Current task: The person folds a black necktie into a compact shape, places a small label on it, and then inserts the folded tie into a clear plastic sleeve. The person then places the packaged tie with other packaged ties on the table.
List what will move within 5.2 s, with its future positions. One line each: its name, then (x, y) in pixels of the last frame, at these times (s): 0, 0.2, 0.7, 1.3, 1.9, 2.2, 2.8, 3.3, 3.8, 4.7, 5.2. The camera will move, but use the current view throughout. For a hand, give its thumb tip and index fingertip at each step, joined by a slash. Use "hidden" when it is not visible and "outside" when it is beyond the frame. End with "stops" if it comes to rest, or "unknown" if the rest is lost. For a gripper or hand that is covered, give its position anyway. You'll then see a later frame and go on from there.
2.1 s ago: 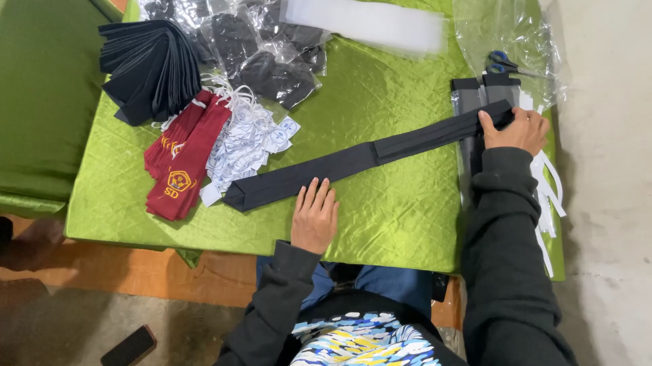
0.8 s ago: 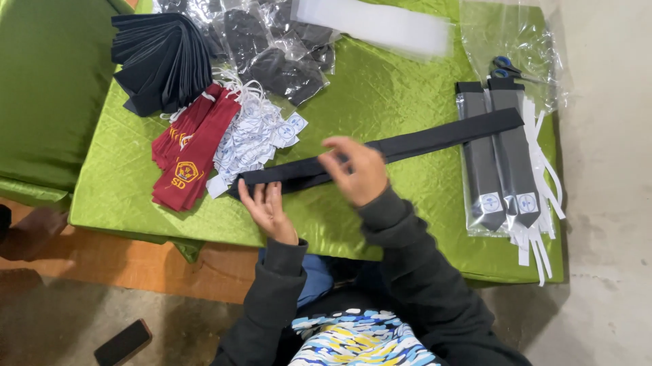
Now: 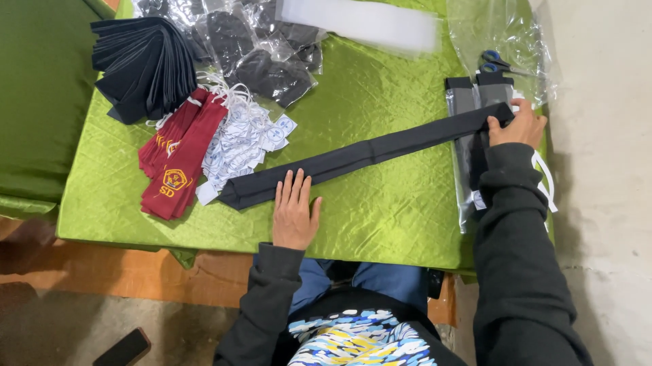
black necktie: (369, 153) (368, 153) (367, 152) (379, 149) (358, 157) (324, 167) (382, 149) (366, 137) stops
left hand: (319, 199)/(309, 177) (319, 198)/(310, 178) (318, 198)/(310, 180) (318, 199)/(310, 181) (317, 198)/(310, 183) (317, 199)/(309, 184) (243, 198)/(218, 186) (253, 215)/(250, 209) (248, 188)/(248, 172) (233, 195)/(210, 188) (233, 194)/(209, 187)
right hand: (494, 117)/(512, 104) (514, 109)/(531, 95) (485, 111)/(520, 96) (504, 108)/(552, 98) (439, 127)/(447, 122) (361, 162)/(361, 157) (477, 86)/(487, 85) (423, 104)/(438, 82) (320, 171)/(314, 167) (524, 59)/(572, 47) (403, 64)/(410, 53)

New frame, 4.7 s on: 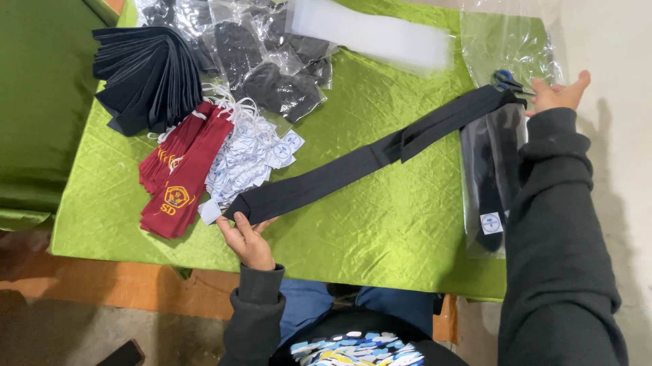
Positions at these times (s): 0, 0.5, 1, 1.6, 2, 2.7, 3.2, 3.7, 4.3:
black necktie: (375, 156) (370, 157) (372, 157) (376, 158) (374, 159) (386, 176) (383, 171) (381, 175) (377, 171)
clear plastic sleeve: hidden hidden (375, 34) (513, 141) (480, 142) (471, 191) stops
left hand: (236, 215)/(212, 206) (236, 215)/(212, 206) (236, 214)/(210, 203) (241, 215)/(221, 204) (243, 214)/(247, 203) (336, 226)/(338, 203) (272, 200)/(281, 192) (295, 175)/(317, 186) (327, 179)/(335, 180)
right hand: (537, 81)/(587, 71) (412, 80)/(420, 69) (436, 72)/(436, 77) (519, 187)/(516, 192) (426, 178)/(422, 175) (368, 194)/(352, 191) (430, 150)/(413, 142) (402, 166)/(389, 148) (392, 164)/(366, 166)

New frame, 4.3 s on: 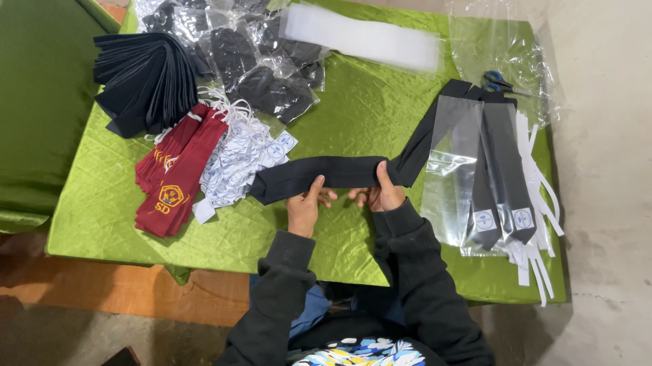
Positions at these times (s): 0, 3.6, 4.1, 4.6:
black necktie: (369, 171) (357, 177) (404, 233) (357, 284)
left hand: (320, 180)/(328, 181) (152, 174)/(130, 163) (206, 141)/(174, 118) (345, 132)/(346, 120)

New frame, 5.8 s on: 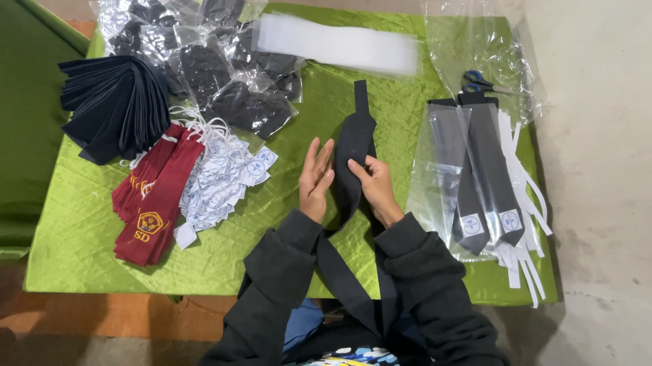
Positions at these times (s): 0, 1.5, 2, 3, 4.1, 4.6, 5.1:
black necktie: (341, 219) (343, 221) (346, 221) (339, 223) (329, 268) (328, 273) (339, 240)
left hand: (332, 170)/(319, 141) (356, 198)/(356, 197) (355, 190)/(358, 184) (358, 206)/(360, 191) (289, 171)/(305, 171) (278, 174)/(284, 169) (54, 231)/(68, 234)
right hand: (348, 157)/(346, 165) (347, 154)/(339, 157) (360, 145)/(337, 165) (388, 141)/(346, 144) (376, 150)/(367, 140) (369, 171)/(371, 145) outside

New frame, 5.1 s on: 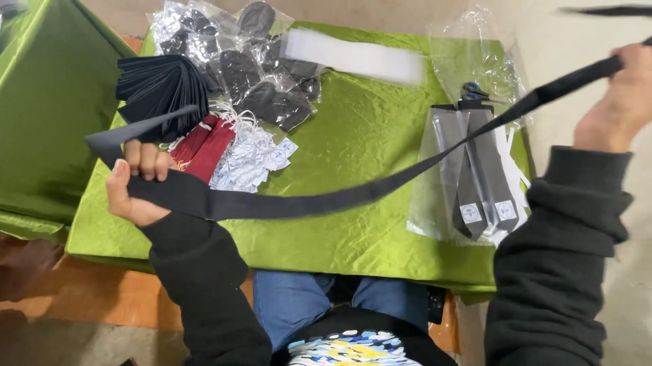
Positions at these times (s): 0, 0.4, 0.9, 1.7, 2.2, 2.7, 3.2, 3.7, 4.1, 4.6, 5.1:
black necktie: (351, 197) (375, 200) (370, 204) (357, 178) (344, 183) (318, 191) (311, 197) (309, 199) (314, 194) (312, 192) (262, 206)
left hand: (125, 169)/(131, 177) (165, 198)/(154, 181) (119, 207)/(135, 208) (93, 237)/(115, 198) (153, 216)/(146, 228) (158, 219)/(151, 227) (156, 221)/(153, 223) (152, 225)/(146, 230) (153, 219)/(152, 222) (172, 223)/(178, 244) (179, 220)/(173, 219)
right hand: (619, 59)/(628, 43) (629, 88)/(651, 82) (627, 96)/(628, 86) (615, 99)/(599, 102) (560, 128)/(550, 130) (488, 135)/(502, 131) (481, 144)/(485, 150) (481, 154)/(485, 147) (525, 122)/(524, 119) (476, 86)/(481, 88) (325, 143)/(334, 125)

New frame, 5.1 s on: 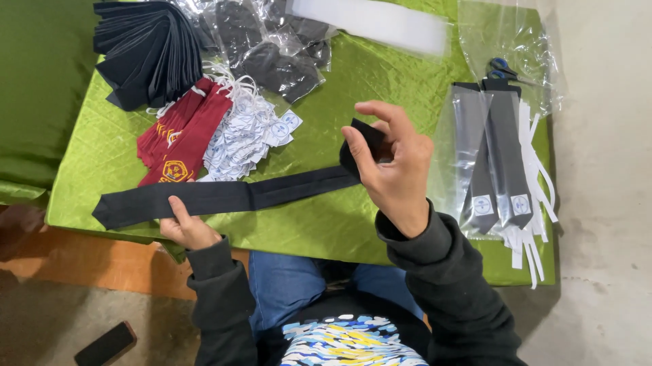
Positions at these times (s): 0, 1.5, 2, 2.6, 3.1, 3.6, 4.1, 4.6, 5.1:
black necktie: (265, 193) (253, 196) (253, 191) (330, 173) (360, 178) (371, 168) (365, 165) (375, 170) (367, 176)
left hand: (171, 199)/(164, 196) (173, 195)/(159, 196) (198, 179)/(189, 163) (324, 207)/(319, 179) (354, 201)/(368, 181) (335, 199)/(322, 174) (338, 191)/(340, 176) (363, 179)/(358, 163) (362, 162)/(362, 127)
right hand: (346, 132)/(358, 112) (394, 167)/(396, 157) (389, 169)/(397, 155) (390, 166)/(394, 161) (363, 184)/(388, 153) (389, 168)/(418, 145) (393, 164)/(396, 151) (379, 167)/(388, 169) (382, 166)/(385, 178)

